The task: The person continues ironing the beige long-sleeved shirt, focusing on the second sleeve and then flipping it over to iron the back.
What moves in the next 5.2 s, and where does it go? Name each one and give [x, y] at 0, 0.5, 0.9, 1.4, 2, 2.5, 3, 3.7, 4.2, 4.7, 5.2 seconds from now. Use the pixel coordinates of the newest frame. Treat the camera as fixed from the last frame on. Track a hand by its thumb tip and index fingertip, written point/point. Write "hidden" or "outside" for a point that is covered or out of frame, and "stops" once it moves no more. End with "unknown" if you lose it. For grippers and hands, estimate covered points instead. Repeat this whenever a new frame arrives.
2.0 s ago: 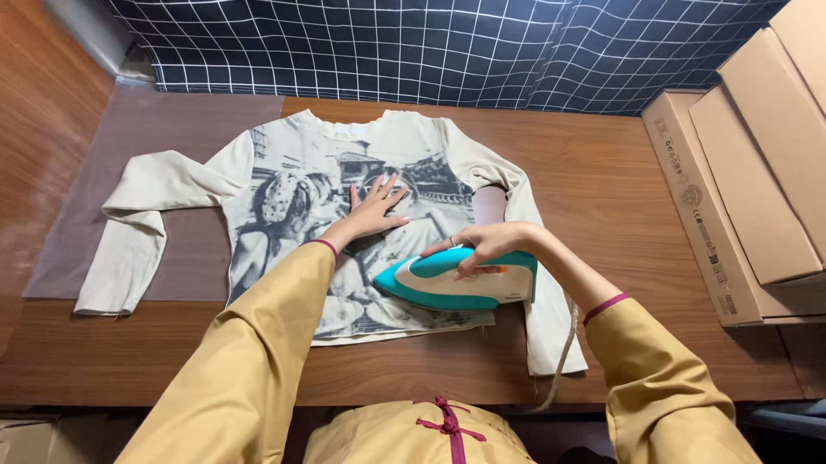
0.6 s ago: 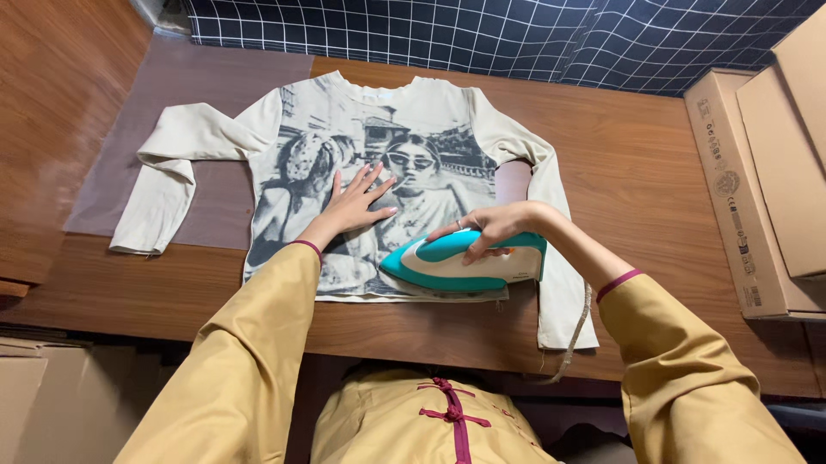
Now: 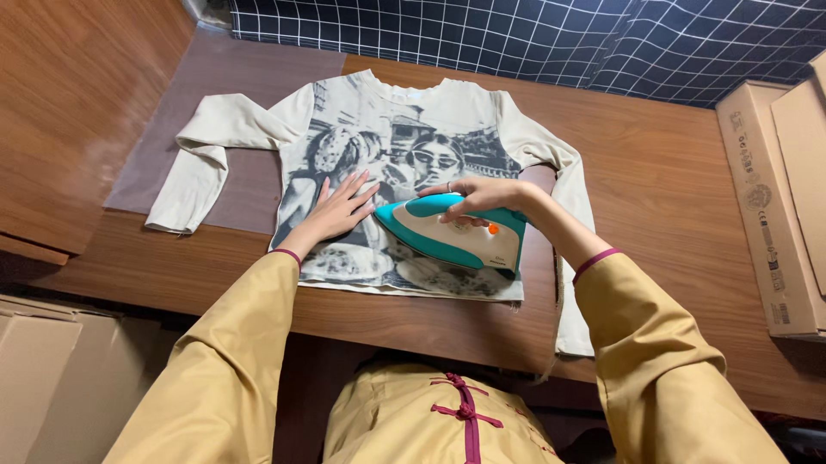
teal and white iron: [458, 233] [456, 260] [417, 232] [397, 256] [374, 256] [360, 270] [341, 278] [277, 279] [262, 292] [274, 291] [336, 273]
left hand: [374, 207]/[379, 189] [362, 211]/[368, 191] [305, 220]/[307, 200] [291, 221]/[298, 201] [317, 278]/[313, 274] [293, 285]/[294, 279] [273, 246]/[279, 230] [241, 247]/[253, 231] [255, 254]/[260, 241] [249, 235]/[255, 227] [311, 233]/[309, 211]
right hand: [443, 221]/[417, 200] [445, 256]/[412, 236] [392, 208]/[373, 185] [387, 257]/[355, 238] [365, 250]/[340, 231] [351, 264]/[329, 242] [330, 272]/[315, 242] [260, 269]/[255, 243] [246, 288]/[236, 261] [249, 262]/[264, 230] [336, 224]/[361, 211]

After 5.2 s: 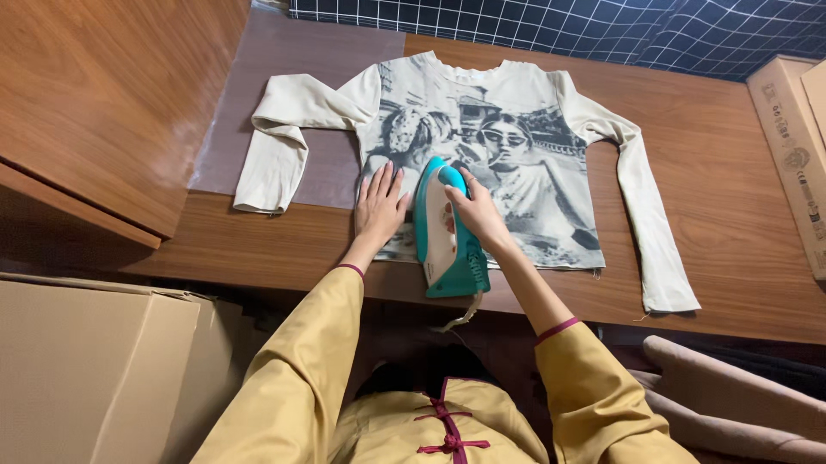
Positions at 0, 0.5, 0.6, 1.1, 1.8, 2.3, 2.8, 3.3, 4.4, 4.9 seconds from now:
teal and white iron: [448, 232] [523, 219] [522, 215] [546, 214] [535, 184] [601, 181] [529, 149] [573, 142] [470, 124] [475, 117]
left hand: [409, 194]/[402, 171] [419, 178]/[410, 154] [419, 174]/[410, 149] [453, 173]/[443, 147] [489, 154]/[483, 134] [492, 155]/[483, 133] [452, 125]/[441, 102] [453, 111]/[442, 100] [390, 97]/[389, 79] [372, 98]/[370, 76]
right hand: [452, 184]/[464, 169] [534, 172]/[550, 156] [537, 169]/[552, 155] [549, 175]/[561, 156] [549, 145]/[559, 127] [601, 141]/[612, 125] [525, 105]/[530, 88] [569, 99]/[579, 84] [459, 76]/[466, 59] [475, 70]/[488, 62]

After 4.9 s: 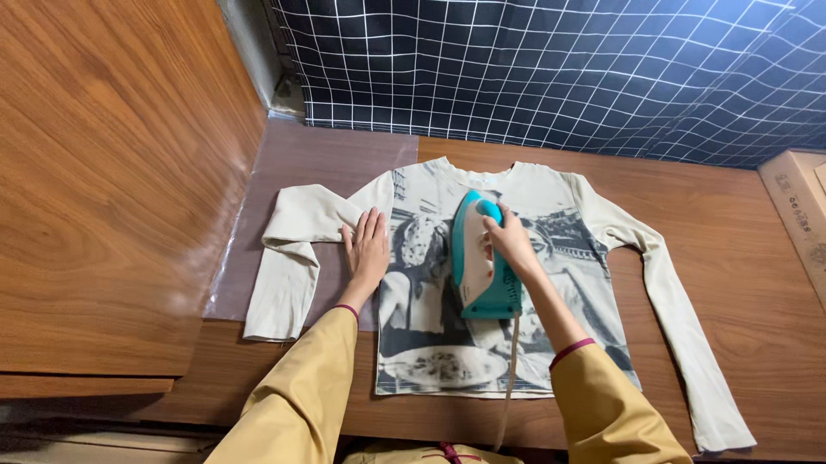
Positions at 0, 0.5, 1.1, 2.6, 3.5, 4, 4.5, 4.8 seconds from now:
teal and white iron: [484, 258] [428, 258] [455, 277] [406, 302] [412, 321] [450, 333] [463, 340] [479, 329]
left hand: [384, 236]/[383, 216] [382, 222]/[381, 207] [377, 215]/[373, 204] [375, 268]/[365, 270] [368, 265]/[370, 261] [359, 285]/[363, 278] [412, 289]/[403, 268] [409, 297]/[392, 270]
right hand: [481, 217]/[494, 204] [426, 213]/[441, 199] [446, 241]/[460, 224] [401, 263]/[414, 246] [403, 278]/[416, 257] [440, 293]/[454, 270] [453, 300]/[468, 273] [467, 284]/[482, 262]

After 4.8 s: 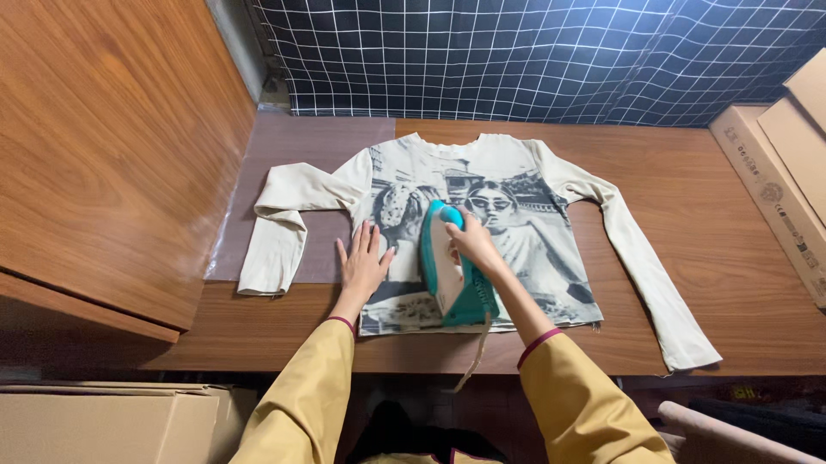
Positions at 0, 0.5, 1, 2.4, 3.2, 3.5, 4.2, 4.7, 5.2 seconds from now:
teal and white iron: [456, 267] [532, 268] [485, 221] [645, 187] [586, 154] [547, 144] [540, 144] [540, 146] [537, 139]
beige printed long-sleeved shirt: [475, 219] [475, 219] [475, 219] [542, 205] [584, 234] [585, 207] [586, 205] [584, 212] [582, 212]
left hand: [393, 249]/[378, 228] [423, 243]/[409, 222] [442, 199]/[438, 182] [586, 197]/[581, 175] [514, 182]/[514, 173] [448, 192]/[442, 179] [420, 194]/[409, 171] [444, 179]/[447, 176] [486, 171]/[479, 159]
right hand: [441, 225]/[455, 209] [524, 224]/[541, 210] [479, 179]/[493, 171] [651, 160]/[659, 153] [595, 160]/[601, 162] [551, 157]/[560, 155] [552, 157]/[562, 152] [552, 156]/[563, 152] [549, 147]/[558, 146]

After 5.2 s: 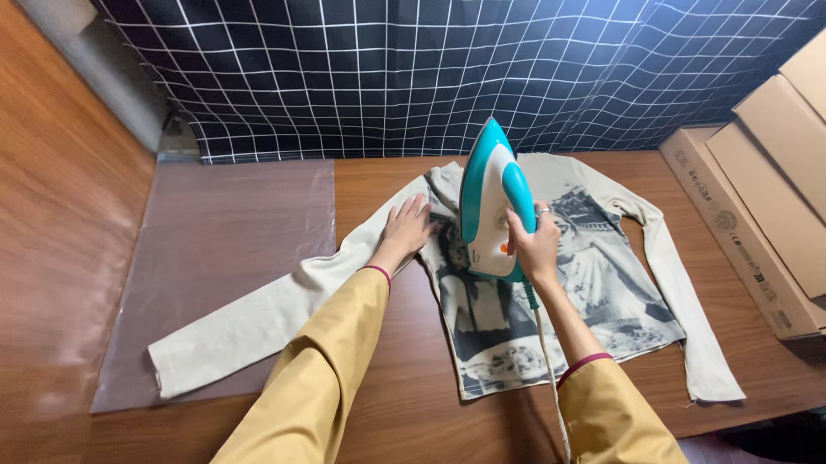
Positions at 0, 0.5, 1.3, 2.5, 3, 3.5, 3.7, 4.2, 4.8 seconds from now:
teal and white iron: [494, 202] [510, 177] [504, 222] [520, 246] [507, 232] [496, 217] [490, 205] [492, 193] [491, 194]
beige printed long-sleeved shirt: [549, 273] [550, 255] [550, 273] [558, 273] [562, 270] [561, 269] [560, 267] [552, 259] [558, 257]
left hand: [438, 222]/[429, 205] [415, 220]/[419, 202] [409, 288]/[415, 272] [404, 310]/[401, 286] [419, 267]/[415, 246] [424, 271]/[427, 249] [449, 286]/[429, 247] [434, 238]/[425, 214] [445, 235]/[421, 213]
right hand: [509, 213]/[519, 209] [524, 187]/[532, 185] [526, 229]/[535, 231] [523, 267]/[540, 257] [521, 244]/[535, 232] [507, 226]/[519, 222] [501, 215]/[515, 211] [504, 199]/[512, 200] [504, 195]/[513, 196]

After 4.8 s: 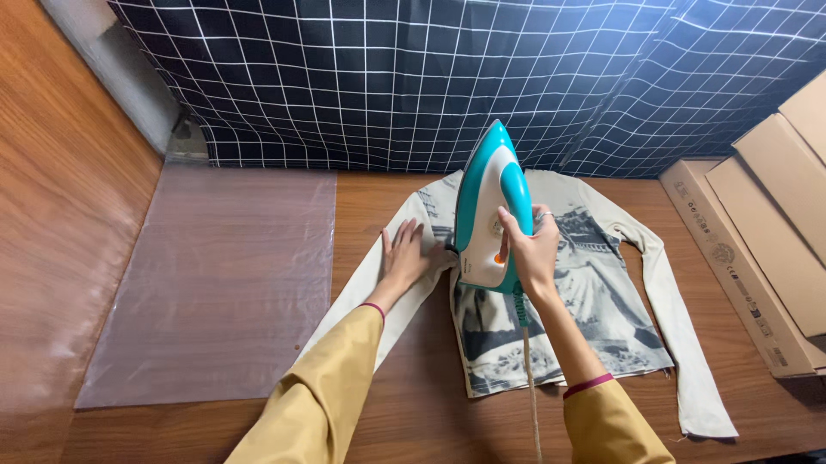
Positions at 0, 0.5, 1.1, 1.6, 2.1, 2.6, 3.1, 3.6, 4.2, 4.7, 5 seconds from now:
teal and white iron: [492, 210] [400, 278] [403, 256] [396, 265] [406, 260] [396, 253] [396, 271] [396, 240] [383, 260] [403, 261] [380, 283]
beige printed long-sleeved shirt: [558, 277] [540, 271] stops
left hand: [445, 248]/[422, 225] [357, 267]/[366, 241] [367, 267]/[353, 244] [349, 263]/[346, 247] [355, 262]/[348, 247] [349, 265]/[346, 249] [346, 264]/[346, 248] [345, 253]/[342, 240] [405, 224]/[396, 230] [419, 224]/[410, 232] [397, 244]/[388, 251]
right hand: [505, 212]/[514, 214] [406, 244]/[415, 248] [406, 211]/[418, 199] [383, 228]/[398, 205] [406, 214]/[416, 203] [382, 217]/[401, 195] [395, 226]/[411, 216] [392, 192]/[410, 182] [452, 247]/[448, 236] [449, 266]/[435, 249] [447, 268]/[435, 250]

